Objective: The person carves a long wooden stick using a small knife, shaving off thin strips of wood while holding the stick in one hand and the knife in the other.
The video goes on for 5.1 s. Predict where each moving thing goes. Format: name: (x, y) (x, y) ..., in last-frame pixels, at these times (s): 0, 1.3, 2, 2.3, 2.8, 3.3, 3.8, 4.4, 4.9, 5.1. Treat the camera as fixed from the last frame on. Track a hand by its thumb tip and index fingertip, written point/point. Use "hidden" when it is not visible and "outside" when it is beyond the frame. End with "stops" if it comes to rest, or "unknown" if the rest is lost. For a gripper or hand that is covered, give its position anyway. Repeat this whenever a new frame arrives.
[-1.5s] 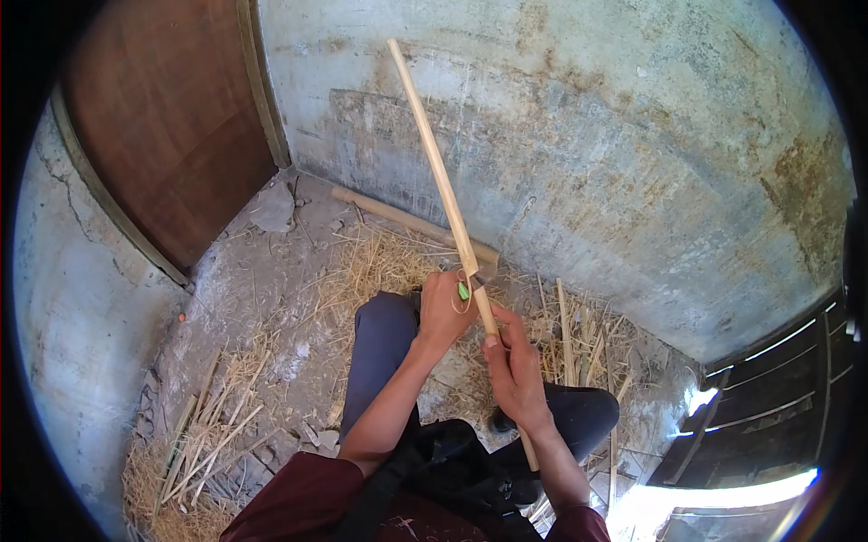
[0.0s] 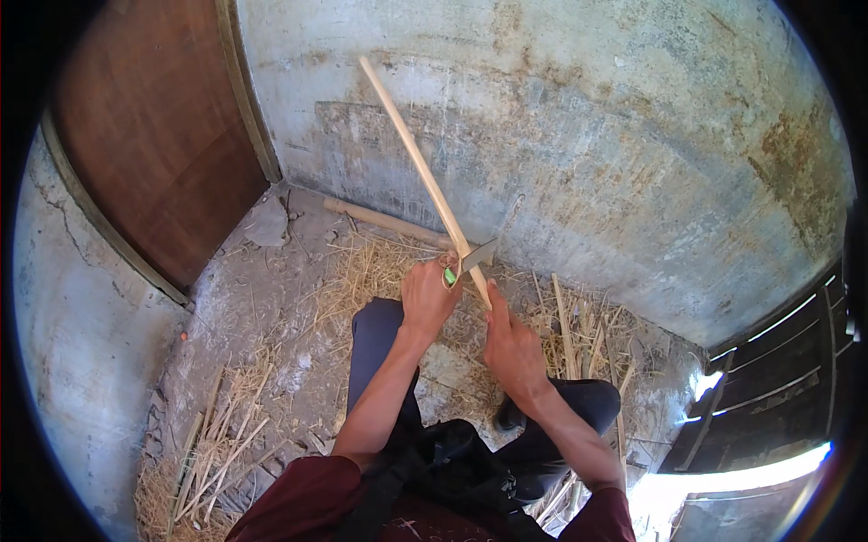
long wooden stick: (464, 252) (474, 257) (488, 260) (484, 275) (482, 264) (481, 248) (468, 267) (497, 323) (512, 286) (513, 286)
small green-handled knife: (464, 266) (469, 251) (471, 252) (478, 263) (471, 264) (460, 235) (403, 191) (292, 168) (426, 231) (423, 219)
long thin curled wood shaving: hidden hidden hidden hidden hidden hidden (426, 246) (444, 299) (432, 285) (493, 284)
left hand: (454, 265)/(449, 270) (460, 274)/(452, 270) (455, 275)/(445, 267) (464, 281)/(455, 276) (457, 275)/(443, 272) (442, 230)/(439, 232) (396, 204)/(392, 201) (307, 175)/(301, 184) (445, 214)/(459, 240) (445, 214)/(461, 231)
right hand: (491, 319)/(496, 284) (496, 310)/(493, 289) (508, 315)/(509, 290) (500, 317)/(491, 304) (497, 323)/(495, 305) (494, 319)/(496, 296) (497, 356)/(498, 331) (532, 402)/(533, 382) (538, 373)/(542, 352) (540, 374)/(542, 353)

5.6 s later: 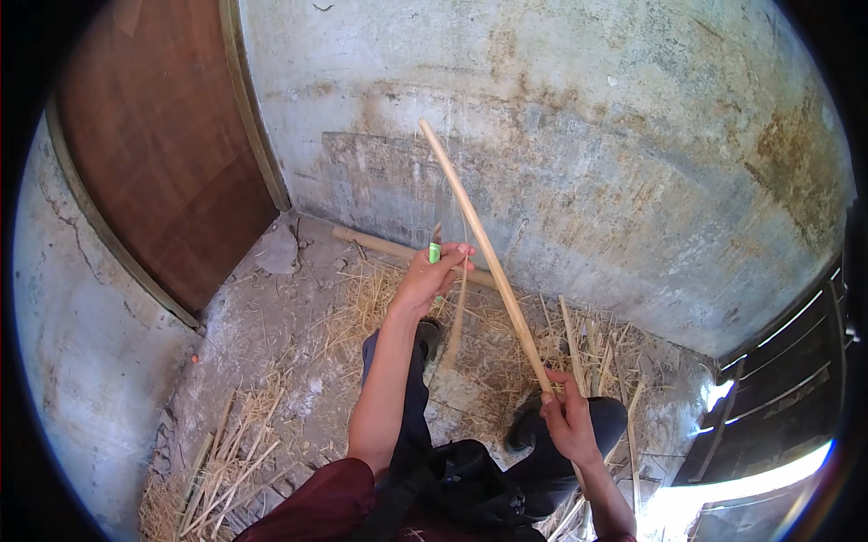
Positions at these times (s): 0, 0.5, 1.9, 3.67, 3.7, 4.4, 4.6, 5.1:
long wooden stick: (513, 306) (523, 300) (524, 295) (519, 280) (519, 280) (523, 283) stops
small green-handled knife: (435, 245) (355, 234) (509, 321) (520, 333) stops
long thin curled wood shaving: (460, 309) (343, 311) hidden hidden hidden hidden hidden hidden
left hand: (462, 244)/(471, 254) (373, 232)/(373, 226) (508, 328)/(497, 335) (505, 330)/(506, 329) (506, 330)/(507, 329) (513, 332)/(505, 337) (515, 337)/(512, 336) (514, 328)/(515, 319)
right hand: (548, 396)/(549, 375) (596, 392)/(590, 379) (559, 390)/(551, 374) (540, 395)/(543, 373) (540, 395)/(543, 374) (544, 398)/(546, 380) (542, 398)/(544, 379) (536, 399)/(541, 380)

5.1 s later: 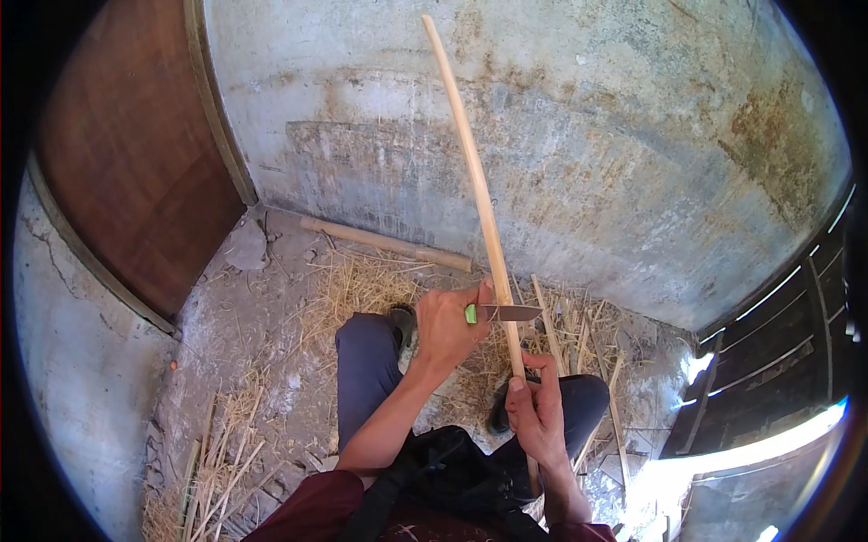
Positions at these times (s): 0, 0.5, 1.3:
long wooden stick: (496, 257) (489, 260) (468, 267)
small green-handled knife: (492, 313) (483, 286) (449, 234)
left hand: (486, 309)/(487, 300) (480, 269)/(472, 284) (450, 239)/(442, 239)
right hand: (514, 381)/(518, 361) (502, 389)/(505, 370) (501, 406)/(505, 385)

